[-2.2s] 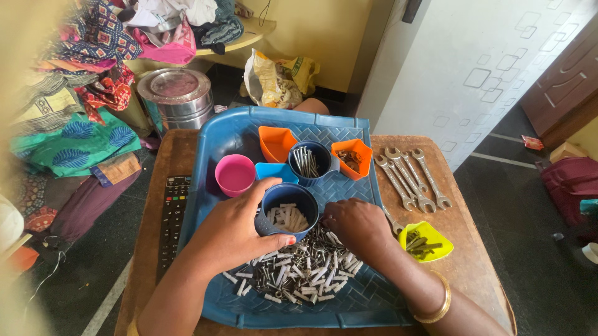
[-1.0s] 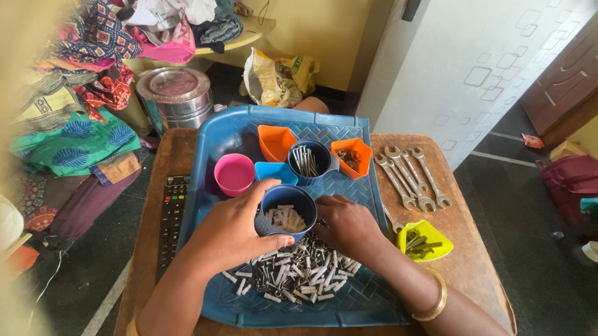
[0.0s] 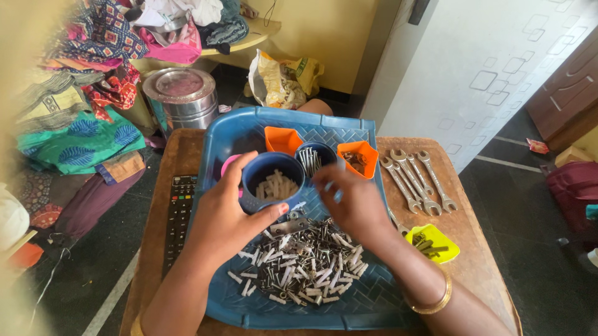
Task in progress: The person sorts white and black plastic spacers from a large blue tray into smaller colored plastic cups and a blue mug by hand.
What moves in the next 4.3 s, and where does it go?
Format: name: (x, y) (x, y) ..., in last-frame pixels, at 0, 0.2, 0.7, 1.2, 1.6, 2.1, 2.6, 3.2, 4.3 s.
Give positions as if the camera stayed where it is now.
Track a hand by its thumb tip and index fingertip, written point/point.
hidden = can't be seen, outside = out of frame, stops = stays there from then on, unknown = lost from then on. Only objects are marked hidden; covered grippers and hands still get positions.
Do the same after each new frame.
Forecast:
dark blue mug of white plastic spacers: (273, 182) (275, 182) (272, 183) (293, 207) (294, 209) (289, 199) (283, 193) (294, 210) (283, 195)
left hand: (284, 208)/(253, 151) (285, 207)/(255, 152) (281, 209)/(253, 153) (295, 243)/(282, 173) (295, 245)/(285, 175) (293, 236)/(281, 166) (290, 225)/(268, 162) (295, 247)/(284, 179) (290, 226)/(270, 163)
right hand: (327, 184)/(324, 171) (286, 247)/(279, 236) (310, 222)/(305, 222) (336, 192)/(331, 188) (331, 183)/(324, 177) (294, 248)/(289, 230) (311, 220)/(300, 205) (317, 196)/(312, 178) (309, 207)/(315, 194)

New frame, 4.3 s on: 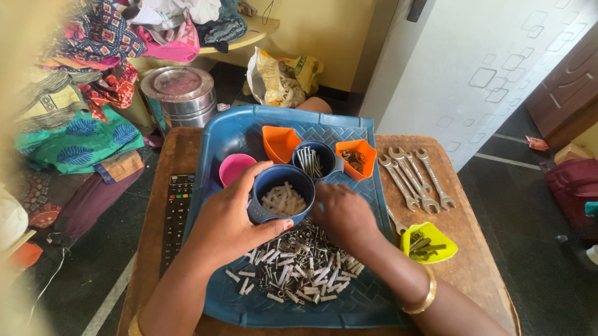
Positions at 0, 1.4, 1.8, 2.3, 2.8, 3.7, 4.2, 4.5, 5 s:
dark blue mug of white plastic spacers: (282, 194) (275, 185) (286, 199) (283, 193) (282, 191) (294, 210) (300, 227) (300, 222) (284, 191)
left hand: (289, 225)/(269, 162) (286, 215)/(259, 154) (292, 232)/(275, 164) (290, 225)/(269, 161) (289, 223)/(267, 159) (293, 246)/(286, 173) (291, 266)/(300, 192) (292, 259)/(294, 188) (291, 220)/(267, 158)
right hand: (308, 207)/(314, 193) (289, 249)/(286, 239) (331, 182)/(328, 176) (326, 194)/(324, 186) (290, 268)/(280, 251) (334, 188)/(330, 183) (316, 234)/(294, 225) (326, 218)/(312, 211) (291, 273)/(276, 270)

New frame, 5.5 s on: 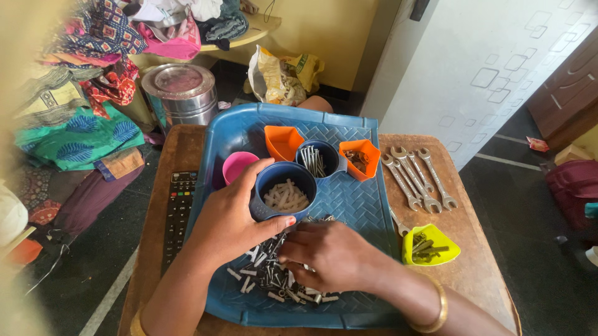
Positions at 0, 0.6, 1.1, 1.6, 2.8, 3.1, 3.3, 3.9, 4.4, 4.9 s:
dark blue mug of white plastic spacers: (285, 191) (288, 197) (285, 192) (285, 187) (298, 216) (302, 212) (328, 194) (350, 186) stops
left hand: (291, 222)/(268, 159) (292, 229)/(277, 162) (293, 225)/(273, 159) (287, 223)/(269, 153) (299, 251)/(295, 179) (301, 251)/(297, 179) (305, 247)/(293, 167) (276, 196)/(271, 157) (274, 195)/(269, 157) (277, 201)/(278, 183)
right hand: (297, 271)/(287, 258) (320, 228)/(307, 221) (314, 228)/(307, 212) (316, 237)/(311, 233) (315, 225)/(319, 211) (317, 254)/(316, 226) (336, 228)/(337, 217) (351, 213)/(354, 207) (350, 207)/(354, 199) (322, 224)/(326, 207)

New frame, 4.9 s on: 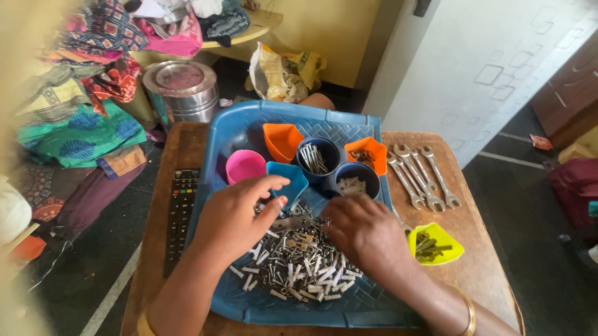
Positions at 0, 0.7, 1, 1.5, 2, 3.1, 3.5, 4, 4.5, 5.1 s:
flat metal plate: (291, 223) (291, 223) (291, 223) (291, 223) (291, 223) (291, 223) (294, 223) (291, 245) stops
left hand: (283, 200)/(283, 182) (285, 224)/(281, 215) (285, 225)/(282, 215) (281, 226)/(277, 216) (282, 226)/(278, 205) (278, 220)/(280, 198) stops
right hand: (328, 224)/(331, 206) (307, 244)/(310, 232) (307, 240)/(307, 230) (301, 190)/(296, 181) (302, 232)/(290, 227) (309, 186)/(301, 170) (304, 220)/(298, 214) (316, 217)/(311, 218) (302, 224)/(291, 218) (306, 225)/(309, 217)

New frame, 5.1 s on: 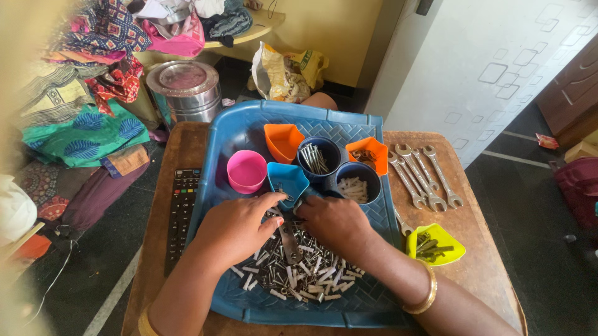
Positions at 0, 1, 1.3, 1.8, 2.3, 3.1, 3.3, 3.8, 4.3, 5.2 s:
left hand: (280, 221)/(280, 197) (279, 225)/(280, 199) (282, 224)/(283, 197) (281, 221)/(281, 195) (280, 223)/(282, 196) (282, 224)/(283, 198) (282, 224)/(283, 198) (283, 224)/(283, 198) (282, 224)/(283, 198) (270, 215)/(269, 213)
right hand: (304, 225)/(308, 216) (313, 197)/(308, 188) (317, 237)/(310, 234) (321, 216)/(321, 211) (322, 199)/(313, 194) (324, 221)/(330, 220) (325, 235)/(325, 232) (305, 250)/(309, 241) (309, 194)/(310, 185) (308, 248)/(308, 245)

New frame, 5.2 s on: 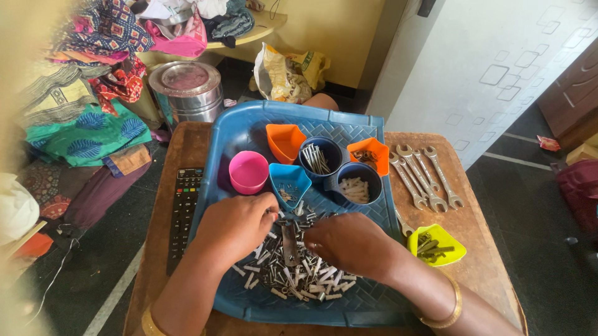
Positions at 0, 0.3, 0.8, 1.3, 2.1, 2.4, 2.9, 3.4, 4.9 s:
left hand: (273, 214)/(271, 212) (279, 220)/(275, 214) (279, 223)/(278, 216) (283, 225)/(281, 217) (283, 225)/(284, 211) (283, 225)/(284, 211) (278, 222)/(282, 210) (281, 223)/(283, 211) (282, 223)/(284, 223)
right hand: (310, 247)/(310, 245) (312, 262)/(309, 257) (308, 220)/(306, 212) (305, 194)/(307, 177) (315, 272)/(301, 265) (315, 259)/(314, 255) (312, 191)/(308, 182) (325, 222)/(325, 219) (313, 207)/(316, 201)

